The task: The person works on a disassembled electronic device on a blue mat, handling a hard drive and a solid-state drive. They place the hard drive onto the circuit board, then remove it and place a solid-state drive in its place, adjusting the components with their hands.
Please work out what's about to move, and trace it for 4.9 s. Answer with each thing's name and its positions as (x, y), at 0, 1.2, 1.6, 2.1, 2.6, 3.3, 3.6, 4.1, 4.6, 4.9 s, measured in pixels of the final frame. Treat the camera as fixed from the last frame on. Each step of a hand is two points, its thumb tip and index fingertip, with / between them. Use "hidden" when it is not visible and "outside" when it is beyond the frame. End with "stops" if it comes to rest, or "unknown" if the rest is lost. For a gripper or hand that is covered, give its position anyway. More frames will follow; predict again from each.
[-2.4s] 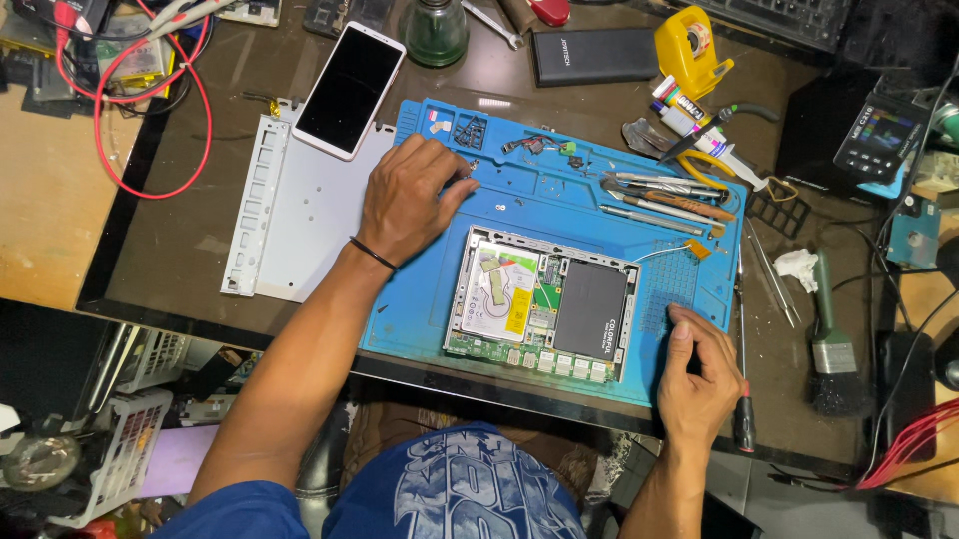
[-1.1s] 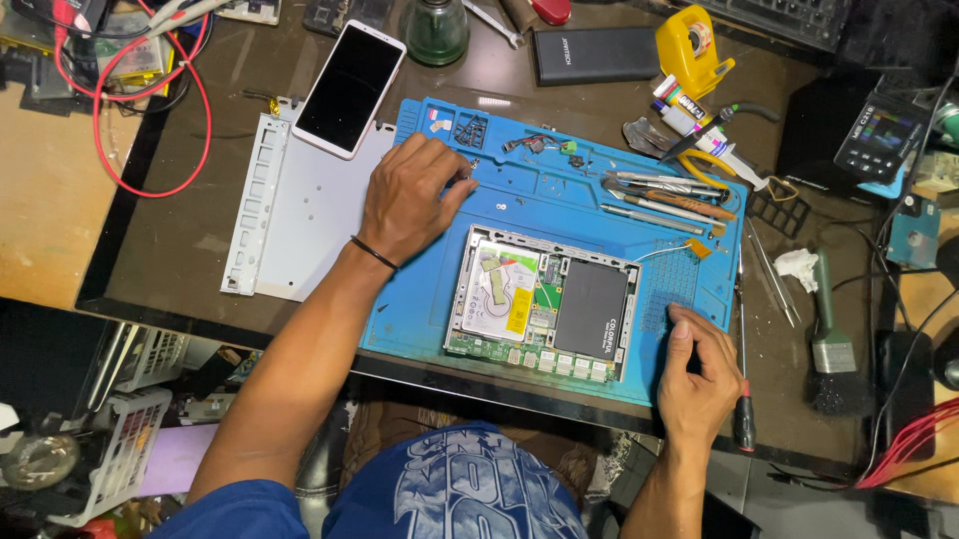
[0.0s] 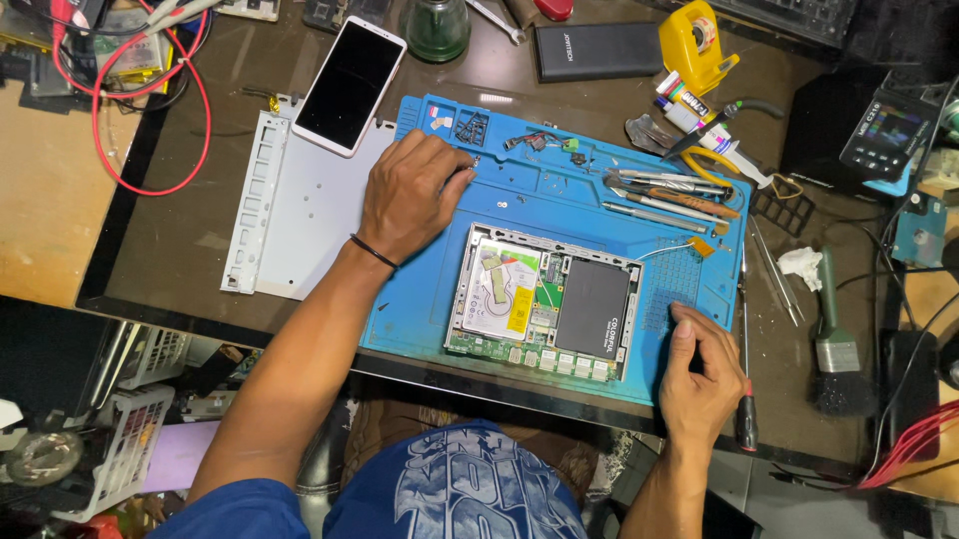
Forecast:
left hand: (471, 170)/(465, 169) (471, 178)/(470, 176) (481, 181)/(466, 180) (483, 182)/(470, 180) (465, 183)/(475, 184) (478, 197)/(476, 198) (479, 194)/(482, 195) (501, 223)/(502, 206) (483, 363)/(486, 291) (486, 350)/(465, 312)
right hand: (687, 324)/(672, 313) (685, 321)/(671, 315) (685, 321)/(670, 315) (684, 322)/(669, 316) (684, 320)/(669, 317) (684, 321)/(670, 315) (685, 321)/(671, 315) (608, 349)/(634, 296) (516, 354)/(537, 331) (515, 350)/(540, 334)

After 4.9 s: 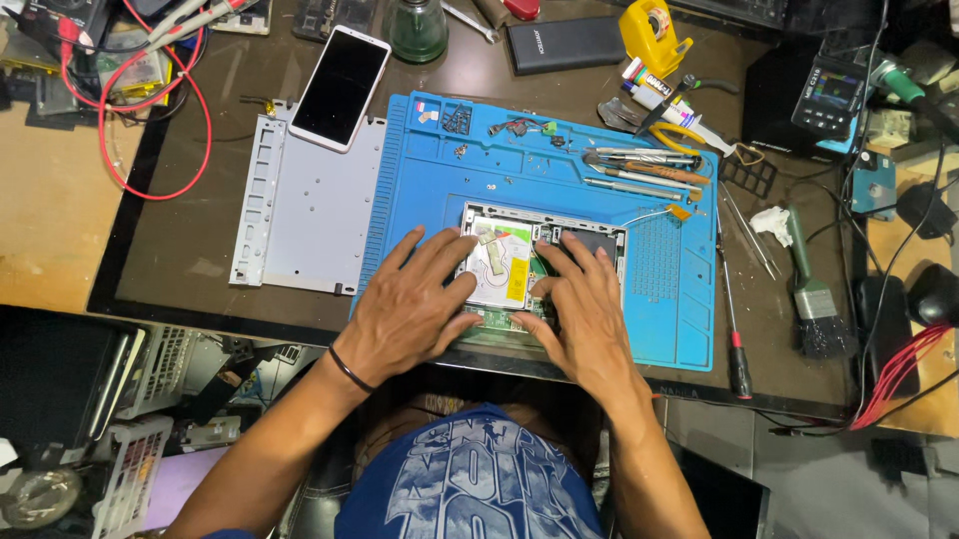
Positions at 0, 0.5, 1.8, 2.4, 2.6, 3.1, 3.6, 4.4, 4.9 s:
hard drive with white, green and yellow label: (498, 265) (498, 262) (495, 266) (492, 273) (492, 276) (493, 279) (494, 264) (424, 175) (425, 179)
left hand: (484, 318)/(462, 285) (495, 308)/(457, 286) (478, 322)/(461, 288) (475, 322)/(458, 301) (492, 338)/(480, 278) (479, 334)/(489, 240) (492, 312)/(490, 226) (453, 216)/(398, 160) (436, 222)/(407, 145)
right hand: (512, 317)/(534, 298) (500, 316)/(535, 295) (510, 310)/(523, 295) (507, 317)/(521, 299) (503, 321)/(510, 292) (495, 330)/(501, 238) (559, 306)/(584, 216) (590, 326)/(604, 295) (607, 313)/(623, 287)

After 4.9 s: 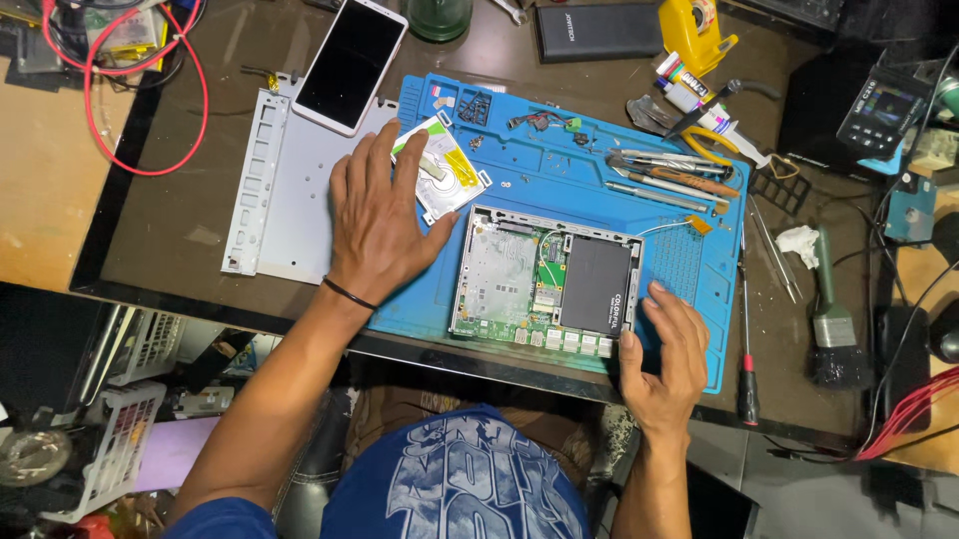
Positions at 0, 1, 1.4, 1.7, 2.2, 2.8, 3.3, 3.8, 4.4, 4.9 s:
black solid-state drive: (595, 286) (608, 283) (611, 281) (610, 281) (608, 278) (609, 275) (611, 274) (610, 276) stops
left hand: (448, 217)/(423, 134) (555, 327)/(548, 307) (564, 320)/(560, 297) (569, 325)/(560, 304) (573, 330)/(557, 304) stops
right hand: (623, 330)/(642, 304) (621, 334)/(634, 324) (609, 340)/(629, 329) (607, 339)/(627, 325) (602, 335)/(633, 336) (602, 338)/(629, 332) (605, 340)/(630, 327) (604, 339)/(629, 328) (604, 339)/(626, 329) (603, 339)/(621, 332)

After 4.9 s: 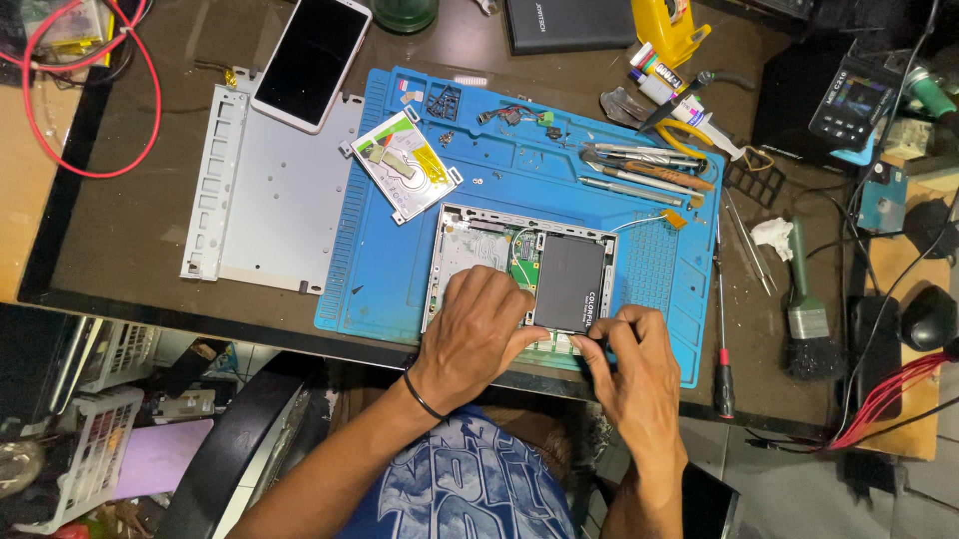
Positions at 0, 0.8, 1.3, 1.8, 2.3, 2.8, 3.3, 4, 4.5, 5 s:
black solid-state drive: (569, 283) (568, 283) (570, 283) (570, 284) (568, 298) (559, 316) (517, 287) (458, 194) (469, 200) (454, 200)
left hand: (551, 338)/(527, 308) (551, 338)/(523, 304) (550, 340)/(522, 306) (552, 338)/(521, 313) (555, 353)/(523, 322) (547, 365)/(533, 332) (489, 335)/(494, 316) (444, 243)/(447, 219) (457, 248)/(460, 222) (435, 250)/(437, 220)
right hand: (577, 340)/(595, 333) (573, 336)/(592, 334) (574, 336)/(595, 337) (575, 337)/(593, 334) (571, 350)/(591, 347) (565, 373)/(585, 367) (615, 373)/(622, 363) (538, 339)/(538, 328) (524, 325)/(536, 329) (552, 329)/(560, 322)

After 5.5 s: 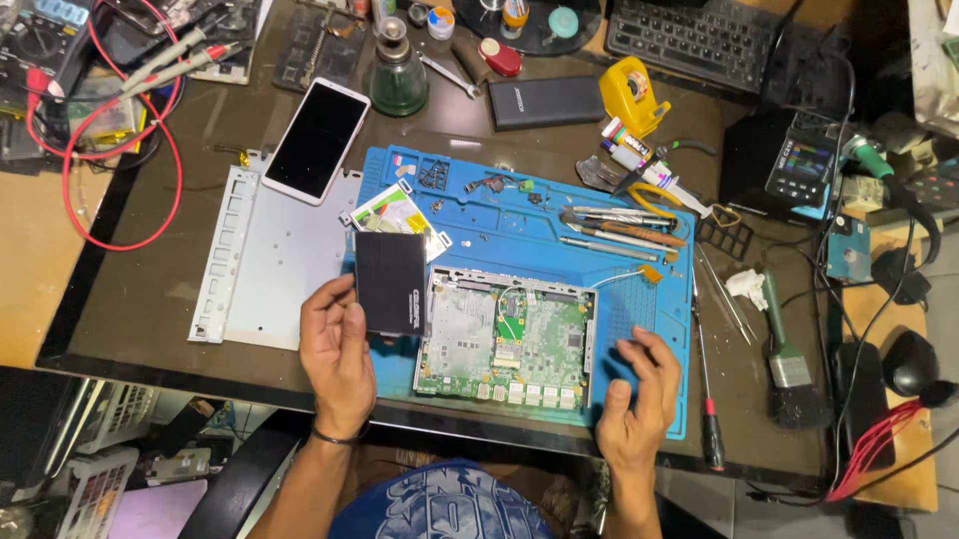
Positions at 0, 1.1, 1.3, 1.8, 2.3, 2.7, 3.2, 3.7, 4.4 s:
black solid-state drive: (390, 283) (434, 288) (432, 288) (454, 308) (523, 335) (572, 346) (568, 350) stops
narrow slotted metal panel: (225, 256) (225, 256) (225, 256) (225, 256) (225, 256) (225, 256) (230, 237) (259, 215) (383, 224)
left hand: (351, 310)/(343, 283) (397, 317)/(396, 295) (396, 315)/(395, 294) (408, 327)/(415, 315) (465, 365)/(465, 355) (322, 285)/(313, 269) (238, 265)/(191, 233) (255, 255)/(211, 221) (377, 272)/(348, 222)
right hand: (624, 386)/(621, 345) (609, 373)/(603, 341) (607, 374)/(602, 341) (594, 379)/(592, 351) (555, 364)/(556, 344) (588, 374)/(595, 353) stops

